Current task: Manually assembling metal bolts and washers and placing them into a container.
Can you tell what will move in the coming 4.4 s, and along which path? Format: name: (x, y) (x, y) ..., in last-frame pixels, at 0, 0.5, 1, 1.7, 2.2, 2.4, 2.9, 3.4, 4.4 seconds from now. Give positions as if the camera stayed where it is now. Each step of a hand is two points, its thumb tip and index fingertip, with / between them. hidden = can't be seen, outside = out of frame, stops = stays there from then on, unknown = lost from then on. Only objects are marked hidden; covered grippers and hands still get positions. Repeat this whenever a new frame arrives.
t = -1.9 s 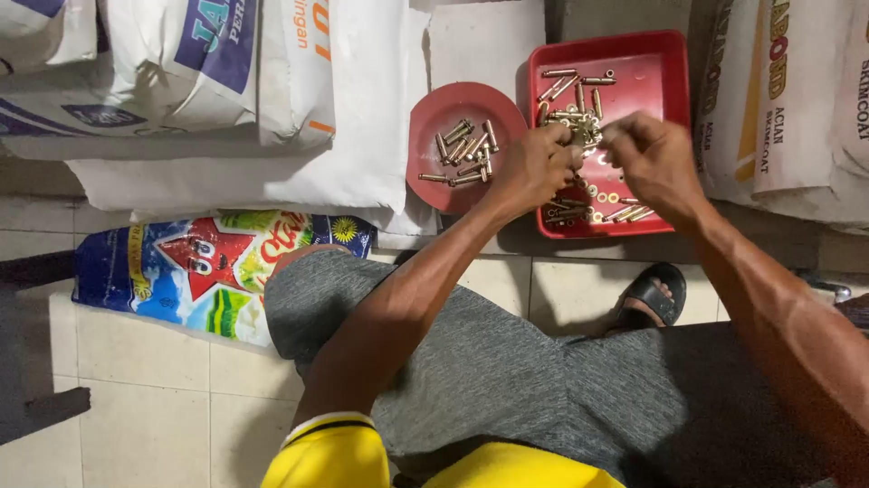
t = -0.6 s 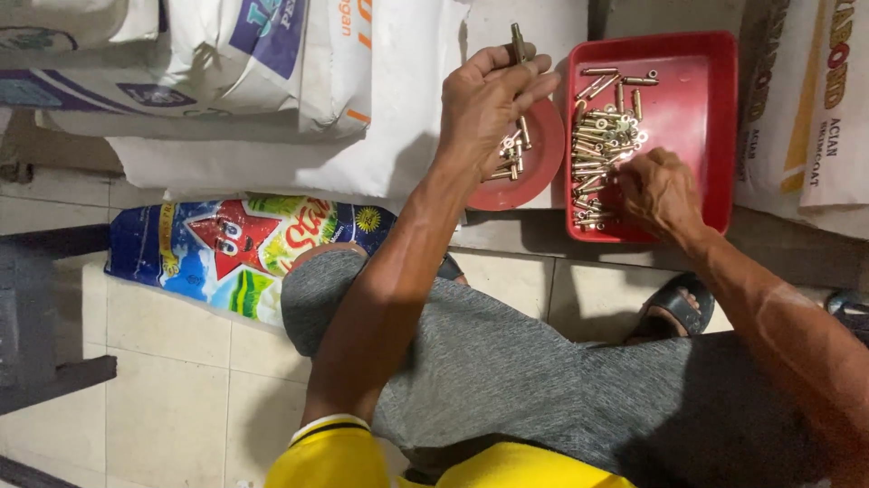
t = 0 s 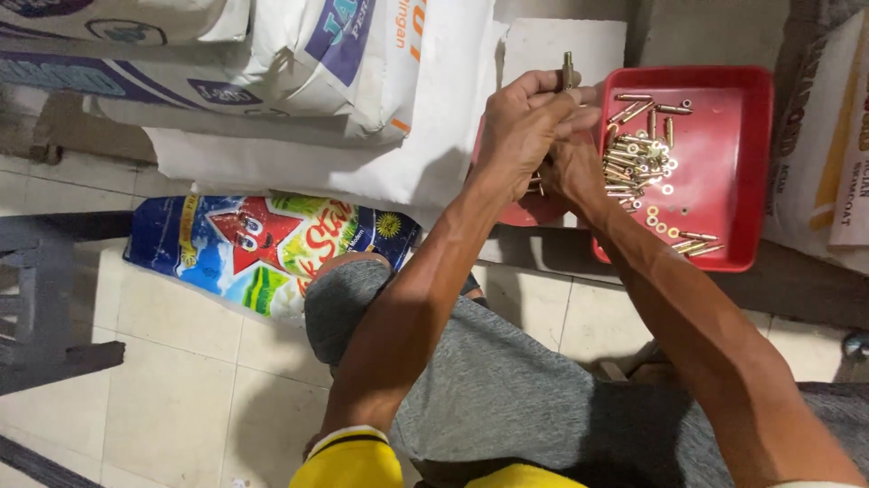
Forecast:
brass anchor bolt: (568, 73) (576, 74) (678, 162) (701, 172) (679, 164) (666, 154) (660, 139) (658, 153) (696, 185)
left hand: (583, 99)/(575, 83) (588, 96)/(583, 85) (685, 178)/(682, 168) (696, 191)/(697, 171) (672, 187)/(685, 154) (664, 178)/(677, 142) (665, 150)/(664, 133) (659, 166)/(657, 153) (679, 196)/(693, 188)
right hand: (546, 159)/(552, 159) (539, 160)/(542, 151) (770, 168)/(772, 168) (727, 168)/(721, 152) (712, 164)/(710, 161) (664, 218)/(662, 211) (659, 201)/(654, 197) (639, 214)/(642, 200) (722, 187)/(723, 175)

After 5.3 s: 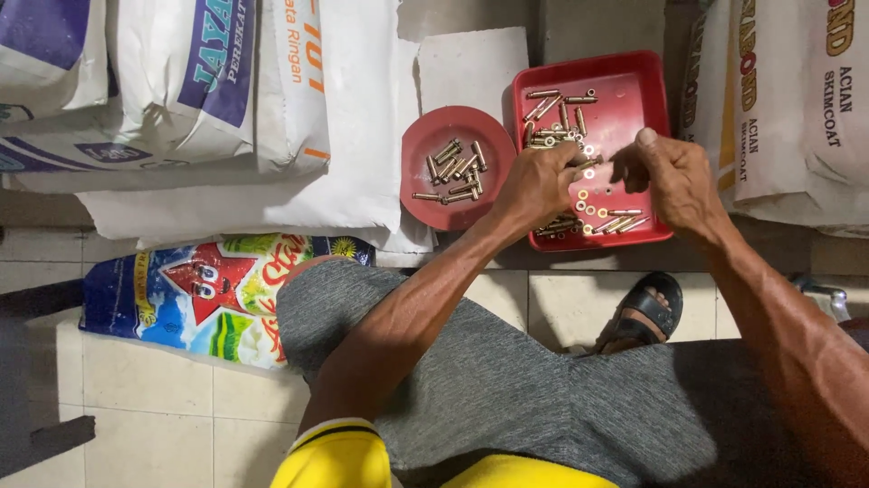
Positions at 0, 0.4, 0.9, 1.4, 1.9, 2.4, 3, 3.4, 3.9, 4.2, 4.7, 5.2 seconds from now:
brass anchor bolt: (584, 164) (579, 161) (557, 159) (469, 84) hidden hidden hidden hidden hidden hidden hidden hidden
brass anchor bolt: hidden hidden hidden hidden hidden hidden (570, 171) (542, 152) (555, 146) (551, 172) (579, 168) (555, 155)
left hand: (579, 172)/(580, 170) (574, 167)/(579, 169) (555, 164)/(558, 162) (478, 96)/(472, 86) (502, 142)/(493, 124) (541, 206)/(534, 196) (560, 180)/(562, 172) (544, 166)/(541, 144) (554, 171)/(566, 154) (553, 189)/(542, 175) (575, 189)/(575, 170) (552, 164)/(554, 145)
right hand: (645, 135)/(616, 178) (644, 127)/(616, 177) (614, 128)/(586, 126) (591, 161)/(584, 179) (566, 215)/(548, 195) (567, 214)/(559, 196) (602, 116)/(595, 127) (594, 100)/(581, 97) (591, 179)/(587, 169) (585, 172)/(589, 166) (580, 173)/(596, 161) (601, 85)/(592, 74)

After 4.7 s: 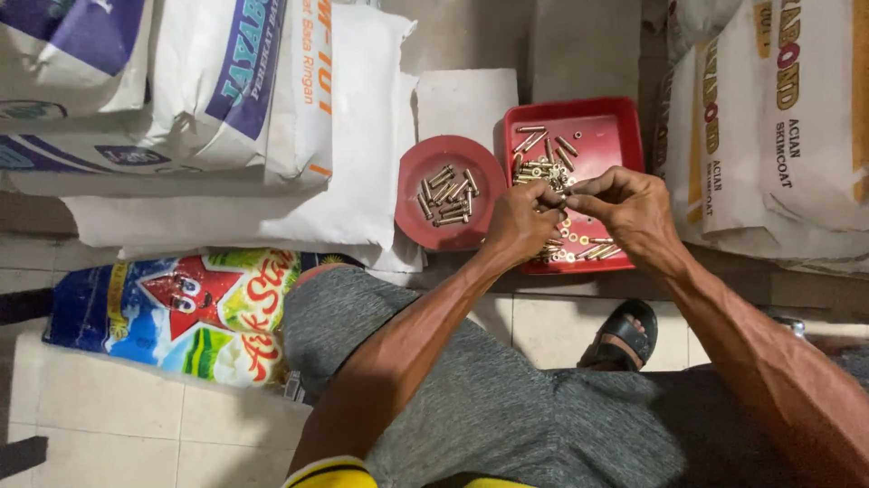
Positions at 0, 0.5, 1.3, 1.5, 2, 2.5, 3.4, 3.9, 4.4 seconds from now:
brass anchor bolt: (563, 198) (541, 185) (545, 184) (546, 196) (585, 202) (583, 215) (559, 197) (469, 194) (474, 202)
small brass nut: (577, 134) (577, 134) (585, 162) (588, 171) (596, 198) (593, 212) hidden hidden hidden
left hand: (561, 216)/(560, 199) (540, 193)/(541, 176) (543, 189)/(536, 178) (554, 223)/(541, 193) (573, 219)/(582, 208) (567, 228)/(579, 219) (565, 208)/(572, 203) (479, 193)/(480, 189) (533, 233)/(537, 220)
right hand: (567, 201)/(580, 191) (581, 127)/(574, 117) (585, 186)/(581, 170) (595, 178)/(590, 171) (604, 202)/(596, 191) (600, 216)/(597, 212) (616, 176)/(597, 220) (566, 231)/(553, 225) (565, 231)/(547, 217)

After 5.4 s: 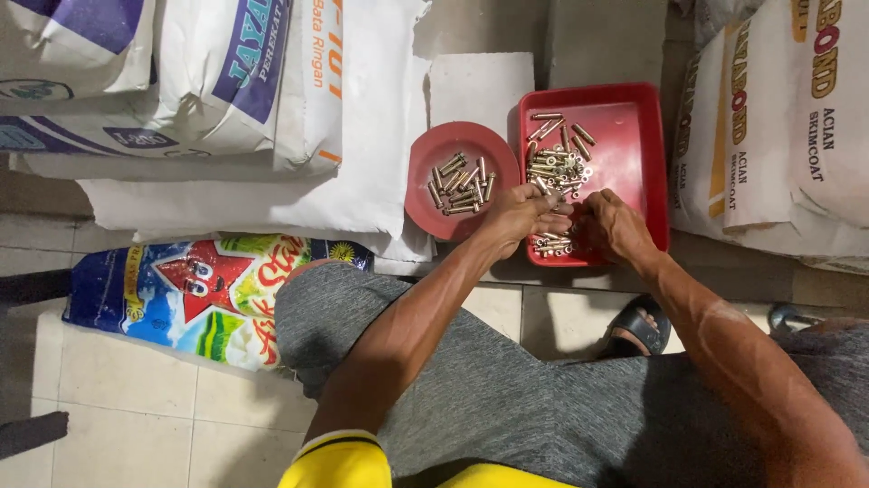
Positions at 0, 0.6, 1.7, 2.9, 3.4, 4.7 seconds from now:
brass anchor bolt: (546, 192) (554, 196) (584, 189) (603, 184) (594, 171) (584, 165)
left hand: (554, 196)/(552, 198) (569, 203)/(564, 200) (571, 191)/(577, 186) (581, 182)/(591, 179) (582, 177)/(588, 170) (578, 165)/(586, 179)
right hand: (593, 219)/(582, 205) (589, 208)/(589, 190) (619, 179)/(619, 181) (626, 165)/(634, 151) (603, 172)/(611, 154) (618, 159)/(618, 139)

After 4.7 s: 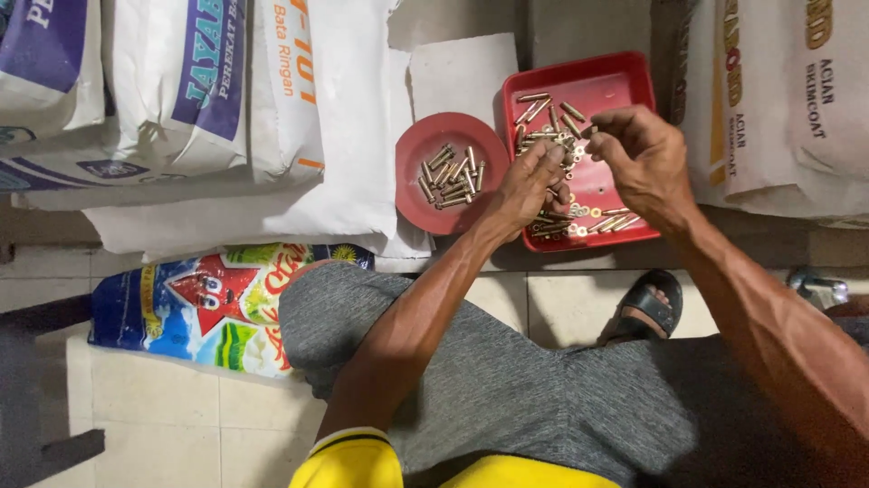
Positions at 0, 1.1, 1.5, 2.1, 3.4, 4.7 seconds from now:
brass anchor bolt: (565, 146) (590, 161) (579, 155) (479, 161) hidden hidden
brass anchor bolt: hidden hidden hidden hidden (555, 180) (574, 203)
small brass washer: (588, 131) (596, 160) (585, 153) hidden hidden hidden
left hand: (559, 147)/(569, 160) (578, 162)/(587, 179) (576, 158)/(581, 175) (484, 169)/(471, 155) (553, 202)/(552, 196) (568, 218)/(571, 208)
right hand: (598, 137)/(596, 116) (615, 144)/(608, 177) (646, 122)/(604, 164) (572, 179)/(564, 173) (564, 184)/(567, 193) (577, 209)/(589, 190)

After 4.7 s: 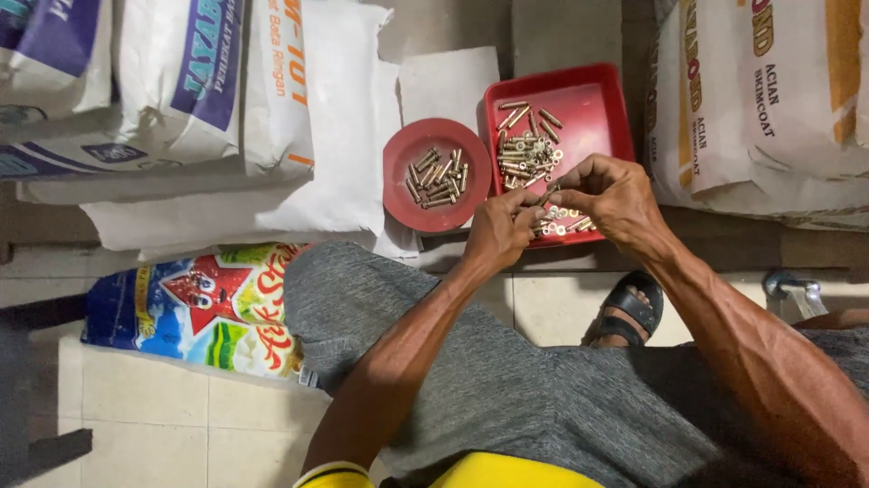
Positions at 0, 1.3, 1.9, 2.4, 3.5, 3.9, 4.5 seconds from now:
brass anchor bolt: (546, 197) (510, 184) (529, 195) (534, 199) (478, 172) (467, 183) (464, 181)
left hand: (542, 212)/(545, 203) (521, 198)/(523, 188) (525, 211)/(535, 201) (527, 217)/(539, 208) (484, 183)/(489, 180) (486, 187)/(477, 174) (517, 235)/(528, 219)
right hand: (547, 201)/(558, 184) (540, 211)/(542, 202) (550, 193)/(541, 182) (548, 199)/(545, 195) (539, 178)/(541, 192) (545, 226)/(540, 211) (529, 184)/(530, 189)

